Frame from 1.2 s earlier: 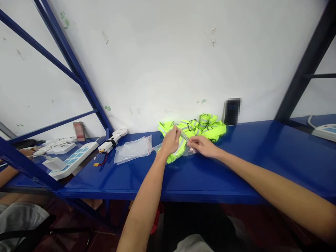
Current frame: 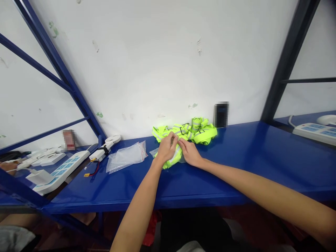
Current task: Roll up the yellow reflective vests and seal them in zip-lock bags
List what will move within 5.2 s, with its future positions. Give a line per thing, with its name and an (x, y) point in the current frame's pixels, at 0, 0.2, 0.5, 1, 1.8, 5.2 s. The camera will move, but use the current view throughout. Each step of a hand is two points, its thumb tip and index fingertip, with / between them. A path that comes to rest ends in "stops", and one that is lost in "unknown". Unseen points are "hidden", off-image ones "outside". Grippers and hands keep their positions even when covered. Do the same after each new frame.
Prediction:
rolled yellow vest in a zip-lock bag: (174, 155) (167, 143) (144, 124) (138, 138) stops
yellow reflective strap vest: (164, 132) (164, 132) (164, 132) (162, 135) (171, 136) (194, 178)
left hand: (178, 137)/(178, 140) (145, 131)/(149, 130) (134, 142)/(135, 140) (139, 141)/(140, 141) (163, 135)/(165, 129) (172, 140)/(172, 139)
right hand: (179, 142)/(179, 147) (176, 130)/(179, 138) (154, 113)/(153, 118) (172, 140)/(169, 133) (184, 142)/(179, 126) (188, 136)/(185, 135)

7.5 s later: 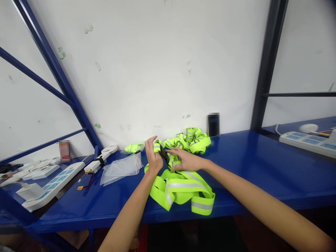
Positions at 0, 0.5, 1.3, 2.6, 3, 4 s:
yellow reflective strap vest: (178, 182) (180, 184) (182, 185) (176, 192) (176, 195) (174, 192)
left hand: (156, 149)/(158, 138) (158, 151)/(160, 144) (173, 150)/(175, 146) (169, 145)/(166, 141) (172, 151)/(171, 147) (166, 150)/(164, 142)
right hand: (173, 171)/(166, 149) (167, 166)/(165, 152) (175, 150)/(177, 138) unknown

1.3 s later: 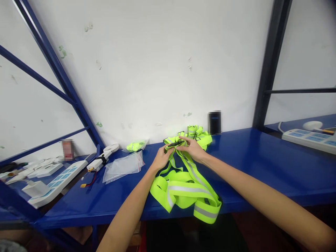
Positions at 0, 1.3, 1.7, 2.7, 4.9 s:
yellow reflective strap vest: (183, 182) (177, 190) (177, 192) (175, 189) (171, 162)
left hand: (174, 148)/(176, 144) (170, 143)/(167, 139) (172, 149)/(172, 145) (167, 149)/(164, 140) (168, 143)/(173, 141)

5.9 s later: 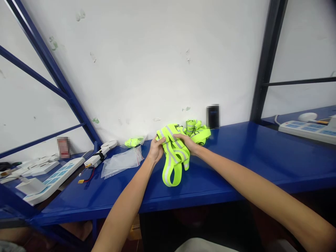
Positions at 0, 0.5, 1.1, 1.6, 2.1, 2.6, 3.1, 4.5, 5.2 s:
yellow reflective strap vest: (173, 150) (170, 145) (165, 144) (171, 144) (170, 140) (166, 138) (162, 136) (171, 141) (173, 143)
left hand: (166, 138)/(166, 131) (168, 139)/(165, 132) (160, 139)/(159, 133) (163, 140)/(167, 137) (168, 137)/(165, 131) (162, 137)/(156, 129) (153, 137)/(150, 128) (166, 145)/(170, 135) (171, 148)/(177, 139)
right hand: (173, 135)/(168, 137) (172, 144)/(171, 141) (171, 145)/(168, 140) (180, 130)/(174, 133) (174, 133)/(175, 137) (168, 148)/(167, 139) (172, 149)/(168, 138) (173, 133)/(174, 134) (174, 132)/(176, 134)

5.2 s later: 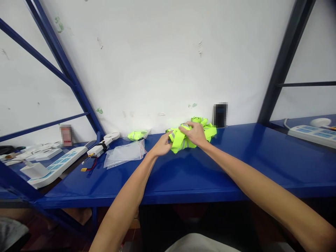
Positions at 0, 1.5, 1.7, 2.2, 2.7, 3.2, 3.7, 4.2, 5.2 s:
yellow reflective strap vest: (178, 139) (189, 152) (184, 150) (173, 139) (174, 137) (174, 140) (171, 143) (170, 146) (171, 150)
clear zip-lock bag: hidden hidden hidden hidden hidden (129, 152) (148, 148) (143, 147) (145, 138)
left hand: (175, 144)/(182, 135) (187, 145)/(188, 136) (184, 143)/(185, 135) (173, 133)/(165, 128) (160, 128)/(164, 126) (142, 142)/(140, 145) (159, 141)/(159, 146) (159, 139)/(160, 141) (163, 141)/(164, 141)
right hand: (180, 127)/(182, 130) (178, 135)/(177, 138) (178, 129)/(186, 137) (168, 147)/(171, 125) (172, 139)/(173, 126) (172, 142)/(172, 128) (169, 146)/(168, 131) (168, 148)/(167, 135) (169, 151)/(164, 140)

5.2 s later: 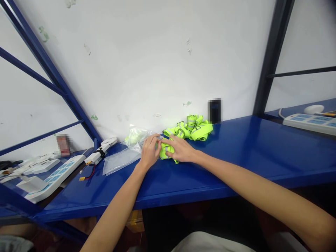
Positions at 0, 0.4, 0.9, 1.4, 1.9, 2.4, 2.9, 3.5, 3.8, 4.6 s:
yellow reflective strap vest: (168, 150) (171, 144) (172, 147) (174, 148) (175, 150) (166, 147) (158, 150) (154, 148) (159, 149) (153, 148)
clear zip-lock bag: (141, 141) (146, 144) (146, 149) (151, 149) (158, 150) (156, 150) (158, 150) (158, 149) (162, 150) (158, 147)
left hand: (159, 142)/(160, 143) (168, 155)/(167, 135) (175, 161)/(168, 136) (179, 160)/(173, 138) (183, 162)/(179, 139) (174, 157)/(166, 136) (178, 158)/(175, 138) (180, 155)/(180, 136) (174, 141)/(176, 134) (171, 137)/(171, 136)
right hand: (167, 152)/(160, 141) (169, 144)/(166, 132) (169, 141)/(169, 143) (174, 133)/(173, 133) (176, 130)/(171, 134) (165, 149)/(164, 145) (168, 149)/(167, 146) (172, 150)/(171, 150) (173, 142)/(173, 146) (174, 139)/(172, 141)

